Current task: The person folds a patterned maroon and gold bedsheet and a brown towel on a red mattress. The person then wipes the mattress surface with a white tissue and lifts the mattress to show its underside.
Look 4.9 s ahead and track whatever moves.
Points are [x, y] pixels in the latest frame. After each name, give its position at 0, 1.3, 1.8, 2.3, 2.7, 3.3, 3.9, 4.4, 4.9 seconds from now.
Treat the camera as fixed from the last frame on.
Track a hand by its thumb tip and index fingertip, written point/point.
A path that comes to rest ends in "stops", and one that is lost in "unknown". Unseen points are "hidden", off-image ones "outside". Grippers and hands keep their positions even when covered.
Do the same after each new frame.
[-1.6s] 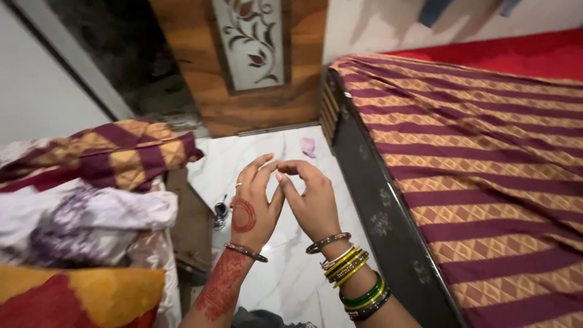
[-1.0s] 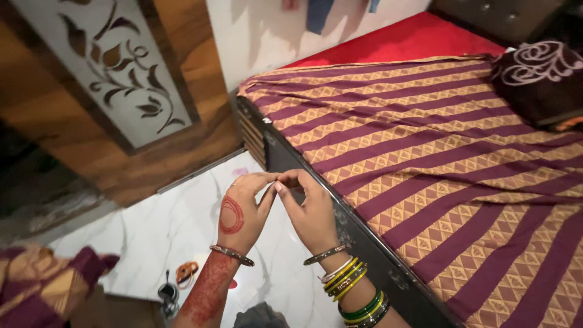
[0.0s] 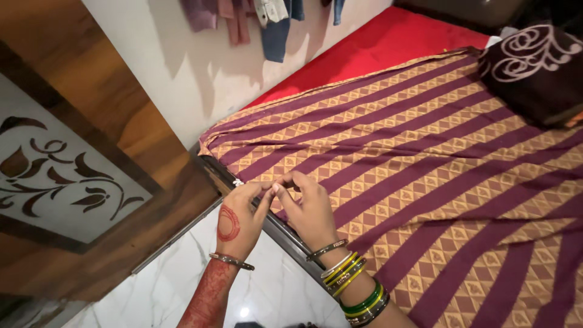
maroon and gold striped bedsheet: [428, 178] [428, 178] [428, 178] [428, 178] [347, 137] [355, 144] [354, 129] [354, 108] [385, 118]
left hand: [274, 190]/[271, 186] [234, 97]/[236, 97] [237, 119]/[235, 117] [234, 127]/[230, 128] [240, 121]/[238, 126] [231, 123]/[225, 124] [233, 120]/[231, 122] [244, 106]/[243, 107] [274, 89]/[274, 88]
right hand: [278, 186]/[279, 185] [238, 96]/[241, 92] [244, 90]/[247, 89] [245, 95]/[248, 96] [246, 95]/[250, 97] [247, 101]/[251, 102] [246, 103]/[249, 104] [230, 107]/[243, 99] [275, 105]/[279, 104]

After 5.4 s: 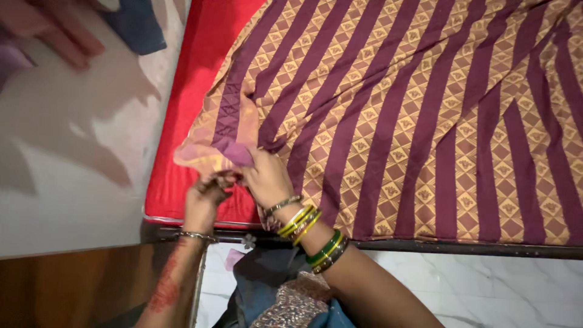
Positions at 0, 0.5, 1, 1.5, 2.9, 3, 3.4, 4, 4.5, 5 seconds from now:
maroon and gold striped bedsheet: [401, 118] [414, 117] [437, 119] [449, 122] [492, 119] [489, 119] [497, 112] [501, 109] [517, 103] [505, 97]
left hand: [225, 186]/[227, 170] [252, 188]/[256, 193] [240, 143]/[238, 142] [253, 135]/[268, 136] [405, 166]/[397, 161] [391, 140]/[387, 143] [422, 231]/[455, 165] [474, 212]/[497, 186] [462, 190]/[455, 155] [473, 161]/[479, 143]
right hand: [242, 162]/[242, 155] [234, 167]/[247, 130] [260, 189]/[270, 144] [312, 175]/[311, 162] [452, 218]/[449, 211] [473, 224]/[462, 215] [529, 211]/[531, 197] [532, 245]/[578, 217] [489, 240]/[516, 221] [551, 242]/[534, 236]

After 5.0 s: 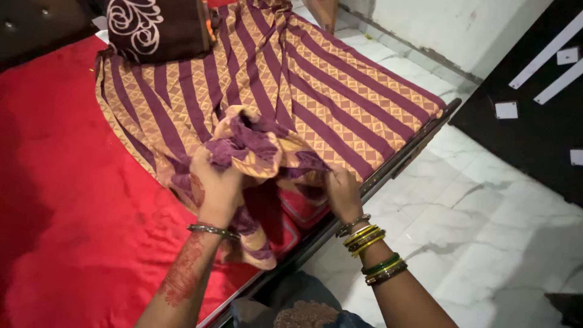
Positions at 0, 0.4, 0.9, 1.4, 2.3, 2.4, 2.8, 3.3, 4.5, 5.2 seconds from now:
maroon and gold striped bedsheet: [260, 109] [265, 98] [264, 84] [255, 80] [286, 57] [296, 54] [291, 60] [311, 45] [310, 46] [317, 41]
left hand: [239, 156]/[234, 145] [281, 189]/[279, 161] [294, 153]/[291, 133] [269, 130]/[266, 115] [311, 74]/[302, 55] [308, 66]/[297, 46] [303, 91]/[297, 71] [344, 125]/[352, 95] [342, 67]/[332, 63] [330, 68]/[318, 54]
right hand: [330, 169]/[326, 173] [331, 146]/[318, 146] [299, 135]/[293, 131] [304, 153]/[313, 130] [339, 139]/[344, 134] [342, 138]/[347, 141] [372, 119]/[367, 113] [347, 71]/[351, 69] [441, 74]/[431, 78] [414, 76]/[417, 83]

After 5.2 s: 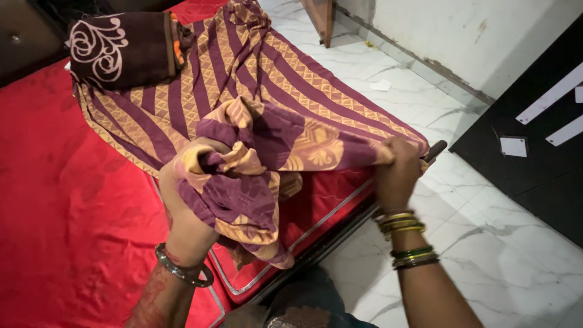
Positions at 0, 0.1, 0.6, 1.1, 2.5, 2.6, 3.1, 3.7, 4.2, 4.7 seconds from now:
maroon and gold striped bedsheet: [246, 118] [246, 121] [245, 124] [227, 121] [220, 121] [235, 115] [284, 127] [310, 171] [318, 163] [322, 160]
left hand: [239, 175]/[223, 157] [243, 179]/[233, 158] [276, 208]/[273, 128] [268, 179]/[260, 142] [278, 180]/[271, 144] [287, 188]/[277, 146] [307, 218]/[282, 178] [354, 271]/[325, 233] [349, 272]/[316, 243] [298, 297]/[273, 283]
right hand: [377, 142]/[383, 148] [400, 123]/[402, 142] [301, 133]/[303, 127] [256, 153]/[251, 130] [298, 176]/[294, 144] [302, 177]/[298, 143] [319, 197]/[306, 170] [373, 250]/[349, 220] [363, 243]/[319, 202] [322, 235]/[272, 196]

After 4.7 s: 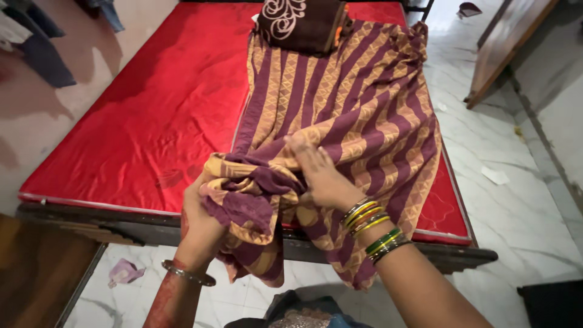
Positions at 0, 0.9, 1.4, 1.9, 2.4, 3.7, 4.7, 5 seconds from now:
maroon and gold striped bedsheet: [337, 137] [281, 167] [268, 167] [242, 170] [235, 179] [213, 184] [257, 153] [249, 159]
left hand: [244, 187]/[239, 167] [117, 262]/[113, 231] [78, 274]/[79, 257] outside outside outside [169, 244]/[161, 228] [151, 248]/[139, 236]
right hand: [301, 194]/[289, 137] [222, 224]/[211, 199] [190, 260]/[179, 202] [227, 198]/[203, 156] [217, 221]/[191, 192] [177, 237]/[177, 229] [184, 244]/[165, 204] [191, 237]/[161, 187]

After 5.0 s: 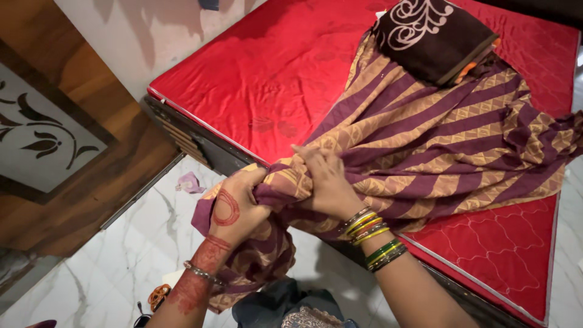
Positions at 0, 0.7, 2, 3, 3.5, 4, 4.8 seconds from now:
maroon and gold striped bedsheet: [392, 159] [377, 159] [408, 163] [397, 171] [394, 171] [369, 165] [386, 190]
folded brown towel with swirl pattern: [437, 39] [437, 39] [437, 39] [437, 39] [437, 39] [450, 57] [421, 84]
left hand: [271, 201]/[266, 185] [177, 171]/[162, 164] [309, 199]/[303, 175] [314, 216]/[304, 168] [308, 193]/[304, 169] [269, 201]/[256, 155] [326, 218]/[316, 189]
right hand: [296, 204]/[293, 148] [327, 167]/[322, 151] [317, 207]/[317, 145] [310, 191]/[312, 172] [311, 204]/[307, 157] [319, 186]/[327, 146] [312, 202]/[322, 182]

